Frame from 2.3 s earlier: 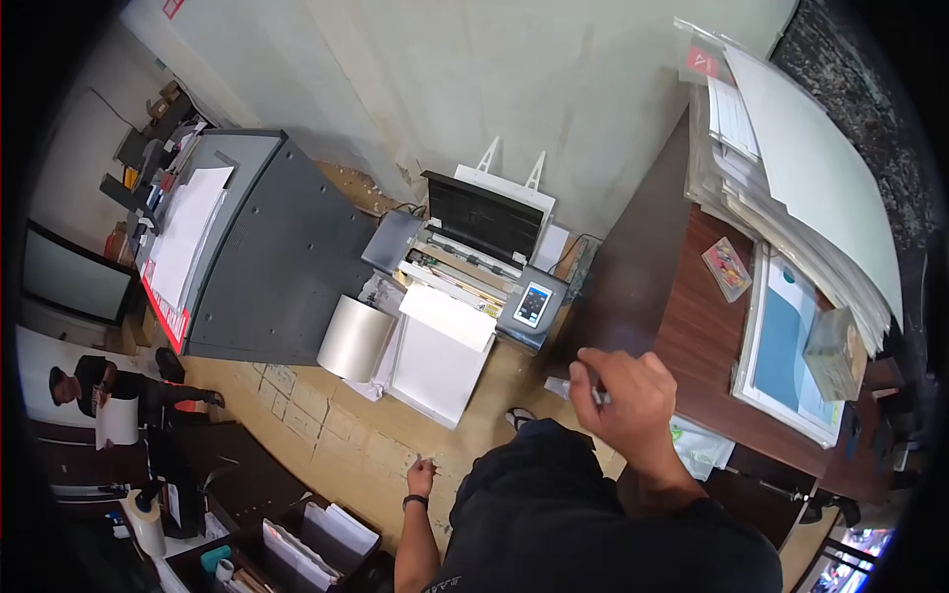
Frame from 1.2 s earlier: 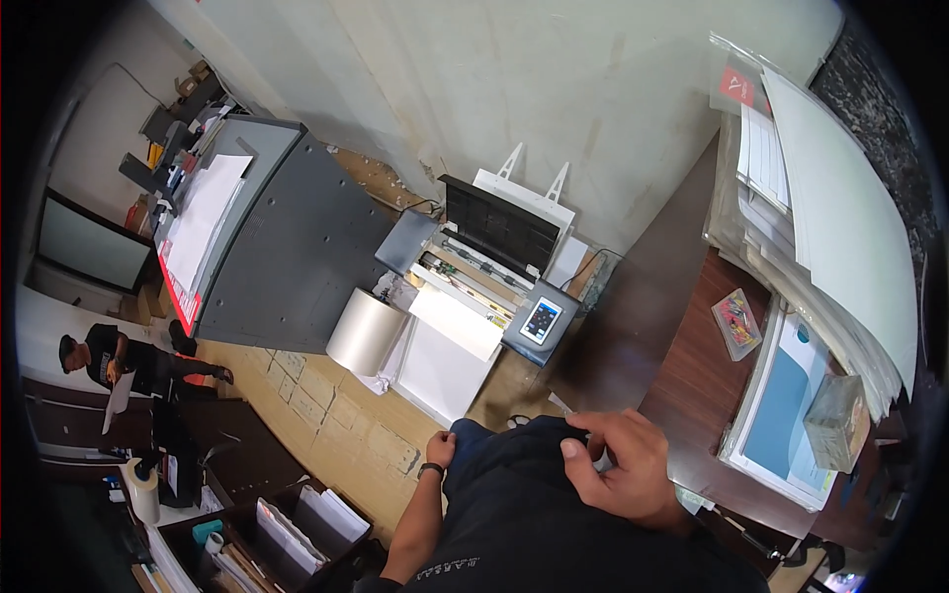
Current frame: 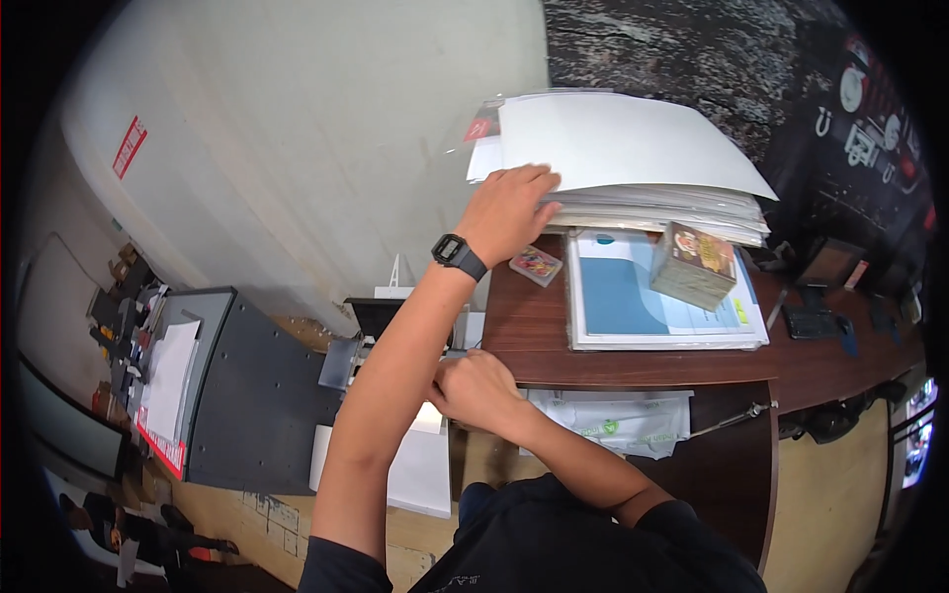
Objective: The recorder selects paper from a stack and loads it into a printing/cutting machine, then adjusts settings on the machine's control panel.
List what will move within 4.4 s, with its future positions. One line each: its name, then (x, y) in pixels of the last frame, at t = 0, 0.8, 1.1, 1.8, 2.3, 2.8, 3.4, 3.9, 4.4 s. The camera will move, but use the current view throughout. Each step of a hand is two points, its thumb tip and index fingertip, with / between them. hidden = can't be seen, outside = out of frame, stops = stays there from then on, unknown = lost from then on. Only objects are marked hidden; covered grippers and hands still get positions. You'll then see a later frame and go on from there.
large glossy white sheet: (630, 144) (647, 132) (636, 123) (634, 139) stops
left hand: (555, 205)/(554, 179) (551, 81)/(549, 80) (543, 79)/(537, 76) (523, 139)/(538, 155) (504, 158)/(529, 164) (505, 163)/(525, 164) stops
right hand: (426, 382)/(447, 386) (429, 371)/(445, 377) (474, 300)/(476, 289) (605, 171)/(604, 166) (600, 186)/(603, 182) stops

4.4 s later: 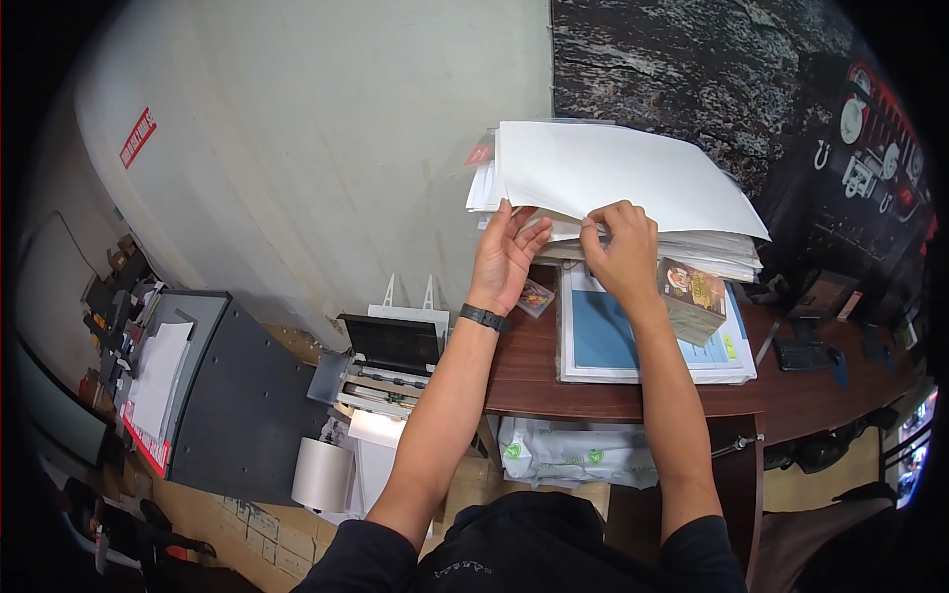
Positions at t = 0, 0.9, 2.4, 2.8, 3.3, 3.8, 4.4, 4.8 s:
large glossy white sheet: (630, 175) (640, 177) (665, 161) (618, 201) (554, 267) (508, 304) (483, 312) (489, 309)
left hand: (503, 201)/(523, 199) (516, 207)/(523, 199) (575, 95)/(584, 114) (503, 247)/(490, 208) (402, 378)/(404, 365) (365, 384)/(363, 370) (350, 399)/(350, 384) (350, 402)/(348, 388)
right hand: (589, 224)/(595, 222) (597, 211)/(600, 215) (592, 225)/(601, 206) (606, 237)/(621, 209) (635, 225)/(631, 205) (711, 198)/(668, 192) (689, 239)/(685, 218) (692, 237)/(685, 220)

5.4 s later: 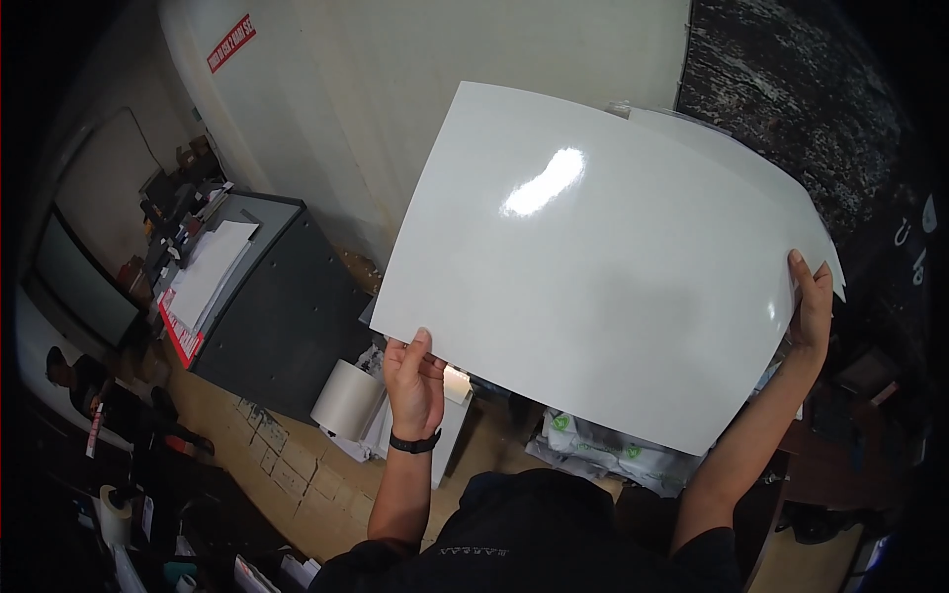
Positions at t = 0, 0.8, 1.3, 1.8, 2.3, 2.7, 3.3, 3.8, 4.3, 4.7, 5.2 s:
large glossy white sheet: (601, 267) (622, 286) (594, 365) (507, 371) (527, 454) (543, 495) (455, 489) (475, 522) (483, 548) (487, 549) (501, 548)
left hand: (419, 329)/(421, 315) (355, 310)/(344, 291) (493, 344)/(491, 308) (390, 378)/(389, 374) (403, 449)/(408, 442) (422, 480)/(428, 471) (435, 509)/(430, 513) (432, 501)/(429, 506) (433, 506)/(431, 512) stops
right hand: (794, 253)/(788, 240) (799, 247)/(791, 228) (670, 330)/(667, 309) (604, 378)/(608, 368) (626, 440)/(620, 429) (628, 472)/(620, 459) (676, 545)/(691, 506) (717, 561)/(729, 539) (731, 577)/(734, 561) (743, 558)/(747, 543) (758, 551)/(757, 533)

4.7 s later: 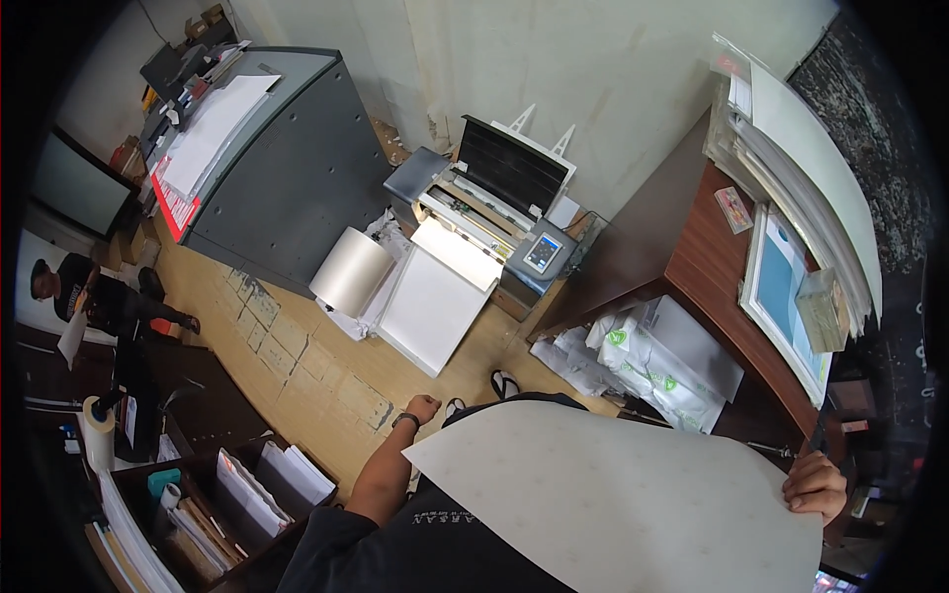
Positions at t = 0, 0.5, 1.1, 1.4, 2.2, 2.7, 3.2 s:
large glossy white sheet: (630, 497) (643, 495) (725, 461) (790, 256) (841, 220) stops
left hand: (440, 402)/(436, 407) (442, 402)/(437, 407) (446, 397)/(441, 405) (443, 385)/(440, 391) (439, 378)/(434, 382) (447, 372)/(441, 376) (445, 363)/(440, 368)
right hand: (785, 521)/(789, 508) (794, 517)/(796, 501) (833, 429)/(837, 398) (907, 281)/(895, 261) (894, 301)/(879, 290) (904, 350)/(896, 334) (798, 280)/(826, 269)

